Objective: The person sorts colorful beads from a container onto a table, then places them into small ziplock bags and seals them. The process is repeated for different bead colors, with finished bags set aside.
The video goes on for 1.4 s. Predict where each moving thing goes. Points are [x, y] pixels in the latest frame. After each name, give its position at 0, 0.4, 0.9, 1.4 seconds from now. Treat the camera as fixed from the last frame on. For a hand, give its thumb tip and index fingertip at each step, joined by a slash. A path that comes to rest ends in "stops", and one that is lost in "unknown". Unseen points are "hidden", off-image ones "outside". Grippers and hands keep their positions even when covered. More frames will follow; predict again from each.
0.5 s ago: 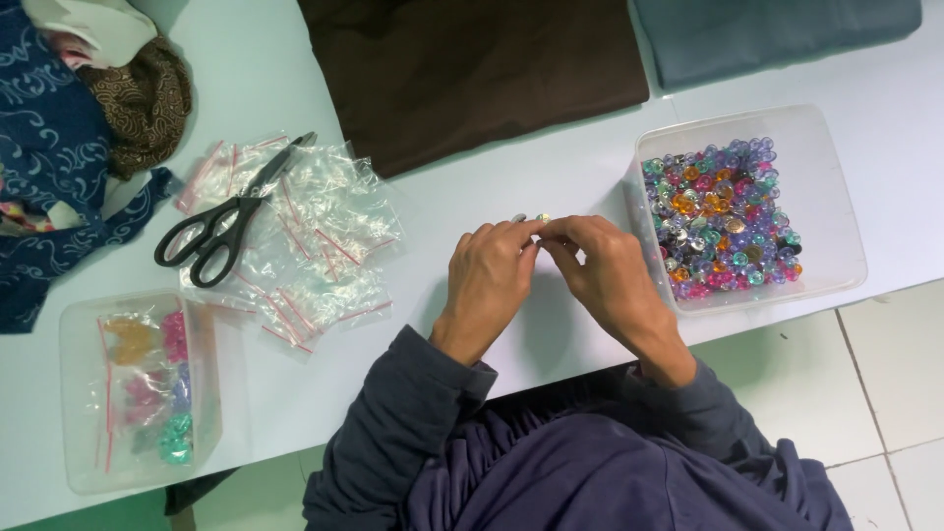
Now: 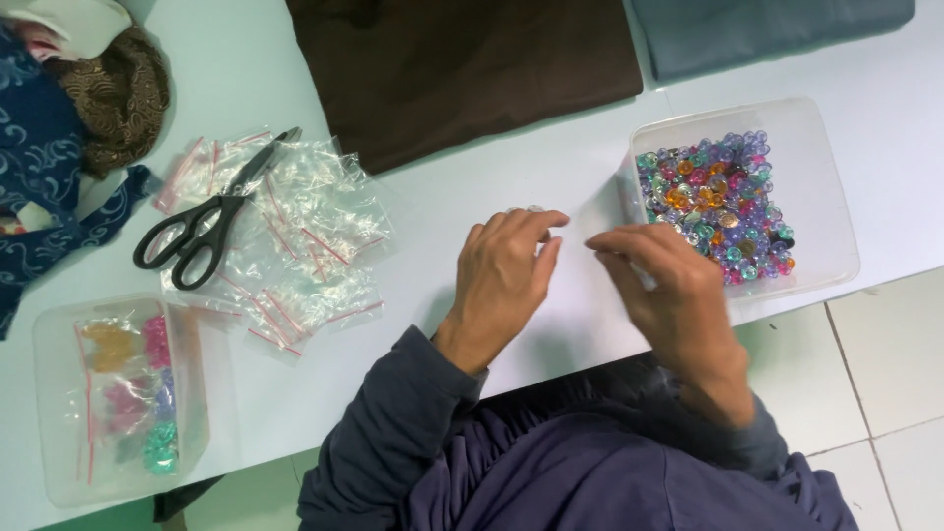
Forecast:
left hand: [555, 242]/[564, 220] [691, 270]/[692, 282] [683, 247]/[682, 253] [672, 244]/[676, 242]
right hand: [600, 253]/[590, 243] [717, 271]/[720, 284] [710, 241]/[707, 245] [696, 264]/[703, 249]

